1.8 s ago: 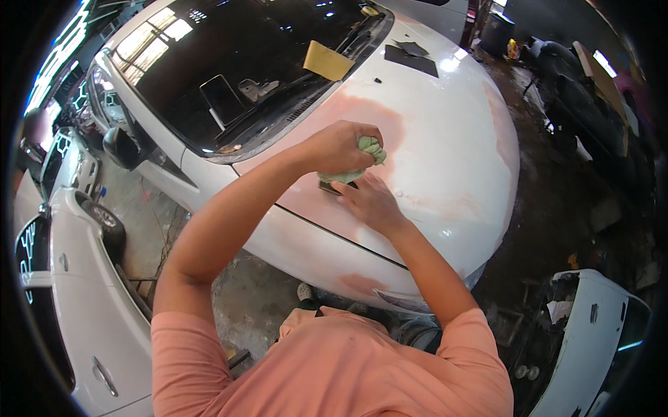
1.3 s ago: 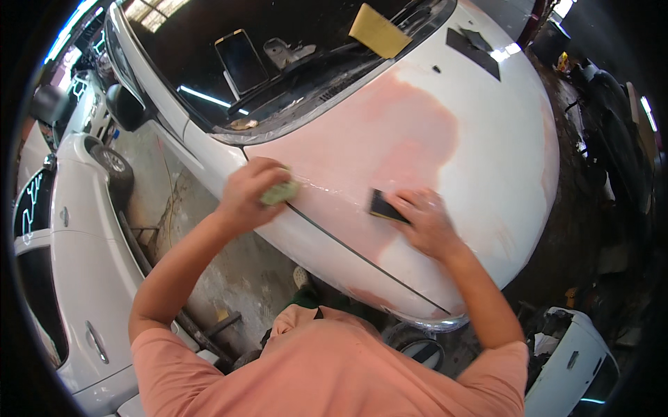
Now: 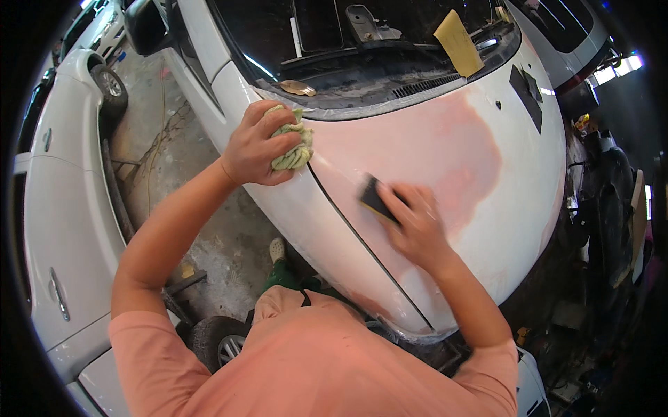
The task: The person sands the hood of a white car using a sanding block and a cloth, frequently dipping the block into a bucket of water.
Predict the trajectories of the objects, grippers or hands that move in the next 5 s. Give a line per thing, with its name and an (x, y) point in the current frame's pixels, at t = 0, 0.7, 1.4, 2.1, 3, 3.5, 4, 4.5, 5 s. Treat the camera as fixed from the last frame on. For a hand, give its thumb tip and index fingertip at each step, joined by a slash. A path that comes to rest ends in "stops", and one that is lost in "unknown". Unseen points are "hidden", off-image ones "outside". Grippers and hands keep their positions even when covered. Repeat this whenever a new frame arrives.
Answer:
light green cloth: (293, 143) (286, 131) (271, 98) (279, 96) (274, 93) (278, 92) (283, 90) stops
black sanding block: (380, 199) (324, 151) (418, 231) (369, 189) (401, 221) (364, 184) (328, 145) (315, 134) (341, 159)
left hand: (289, 162)/(296, 138) (285, 150)/(287, 124) (273, 110)/(275, 83) (279, 106)/(280, 80) (278, 105)/(275, 81) (274, 105)/(276, 79) (280, 103)/(282, 77) stops
right hand: (387, 218)/(383, 187) (335, 175)/(325, 142) (409, 240)/(407, 220) (371, 205)/(362, 179) (395, 229)/(391, 207) (367, 202)/(360, 177) (341, 175)/(333, 148) (332, 162)/(322, 135) (352, 181)/(341, 155)

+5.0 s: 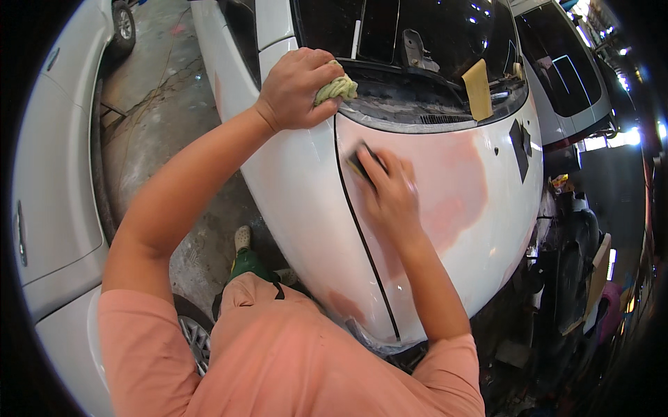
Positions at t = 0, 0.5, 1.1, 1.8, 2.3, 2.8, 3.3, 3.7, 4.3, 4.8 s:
light green cloth: (336, 88) (334, 87) (341, 90) (439, 297) (476, 243) (478, 223) stops
black sanding block: (364, 163) (397, 219) (450, 280) (411, 364) (408, 361) (408, 348) (393, 346) (387, 354) (391, 307) (392, 284)
left hand: (331, 97)/(342, 73) (327, 97)/(337, 74) (331, 103)/(349, 82) (436, 308)/(442, 306) (471, 254)/(489, 240) (380, 261)/(420, 238) unknown
right hand: (367, 185)/(367, 159) (390, 228)/(392, 207) (441, 291)/(453, 276) (405, 366)/(418, 360) (400, 364)/(412, 360) (400, 350)/(414, 347) (385, 346)/(402, 348) (378, 353)/(395, 358) (380, 307)/(402, 311) (380, 284)/(404, 285)

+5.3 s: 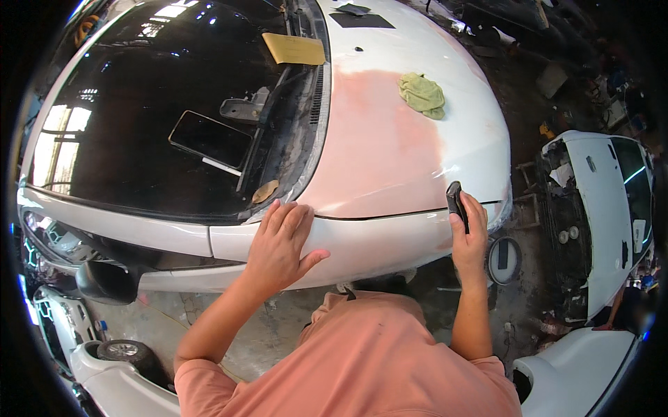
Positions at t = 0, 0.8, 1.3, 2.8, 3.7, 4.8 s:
light green cloth: (422, 95) (422, 95) (422, 95) (426, 94) (388, 159) (378, 150)
black sanding block: (456, 204) (479, 233) (511, 299) (428, 171) (431, 201) (440, 179)
left hand: (327, 256)/(309, 211) (402, 255)/(394, 220) (432, 197)/(407, 164) (436, 120)/(424, 89) (393, 170)/(398, 155) (408, 184)/(405, 162)
right hand: (453, 216)/(461, 194) (476, 245)/(484, 226) (507, 305)/(515, 292) (426, 186)/(429, 168) (432, 205)/(434, 188) (438, 194)/(440, 177)

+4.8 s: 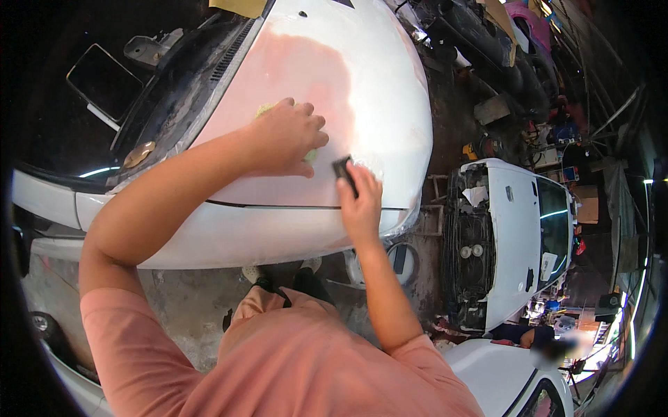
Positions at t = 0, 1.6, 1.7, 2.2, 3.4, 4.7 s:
light green cloth: (282, 127) (275, 118) (274, 120) (270, 117) stops
black sanding block: (344, 174) (346, 175) (337, 182) (338, 174) (332, 178) (332, 206)
right hand: (338, 190)/(345, 171) (336, 185)/(346, 169) (332, 190)/(342, 174) (333, 183)/(341, 163) (328, 187)/(336, 168) (329, 216)/(338, 194)

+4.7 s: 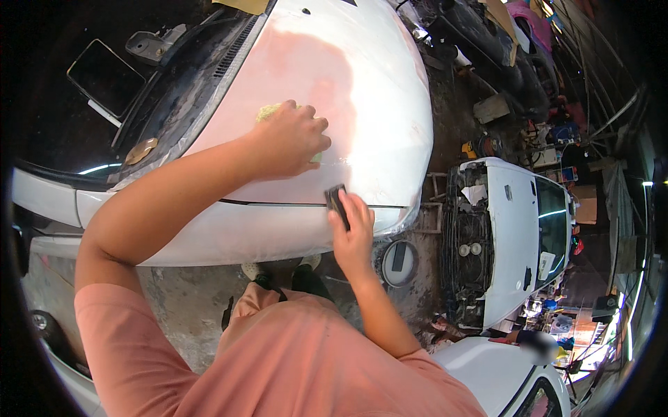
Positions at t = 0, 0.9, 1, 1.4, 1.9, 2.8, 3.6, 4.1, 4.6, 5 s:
black sanding block: (336, 203) (350, 171) (332, 201) (330, 195) (340, 174) (347, 168) (339, 179) (329, 187) (341, 176) (348, 176)
left hand: (312, 164)/(310, 146) (314, 153)/(314, 148) (314, 152)/(314, 147) (314, 153)/(315, 146) (316, 154)/(316, 145) (316, 152)/(318, 145) (316, 155)/(317, 144) (312, 152)/(311, 142) (318, 152)/(319, 148) (318, 150)/(321, 142)
right hand: (332, 213)/(342, 192) (346, 177)/(355, 161) (326, 212)/(336, 191) (329, 203)/(337, 182) (336, 181)/(344, 165) (338, 178)/(348, 160) (334, 187)/(343, 169) (324, 197)/(335, 178) (335, 181)/(344, 168) (338, 183)/(348, 169)

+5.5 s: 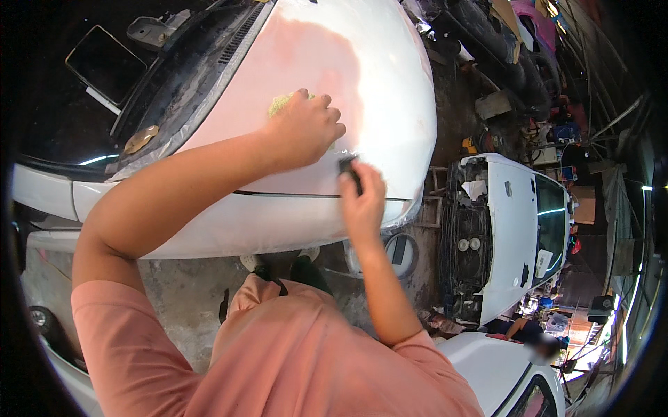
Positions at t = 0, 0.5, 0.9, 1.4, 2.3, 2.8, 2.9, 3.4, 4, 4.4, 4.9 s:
light green cloth: (281, 106) (281, 106) (281, 107) (283, 106) (282, 106) (283, 104) (265, 101) (234, 94) (233, 100) (248, 100) (255, 104)
black sanding block: (350, 173) (334, 189) (352, 171) (360, 171) (344, 194) (350, 155) (320, 183) (348, 150) (335, 175) (342, 175) (412, 195)
left hand: (322, 145)/(324, 133) (321, 143)/(324, 133) (321, 145)/(323, 134) (321, 142)/(324, 132) (320, 143)/(322, 133) (320, 142)/(325, 134) (302, 138)/(309, 129) (273, 139)/(285, 125) (273, 140)/(283, 126) (289, 133)/(302, 105) (298, 215)/(309, 158)
right hand: (345, 178)/(352, 165) (329, 194)/(339, 180) (346, 174)/(357, 162) (355, 177)/(367, 161) (338, 199)/(347, 182) (341, 162)/(352, 148) (316, 190)/(327, 172) (342, 153)/(351, 141) (334, 176)/(346, 163) (337, 179)/(348, 166) (410, 194)/(419, 185)

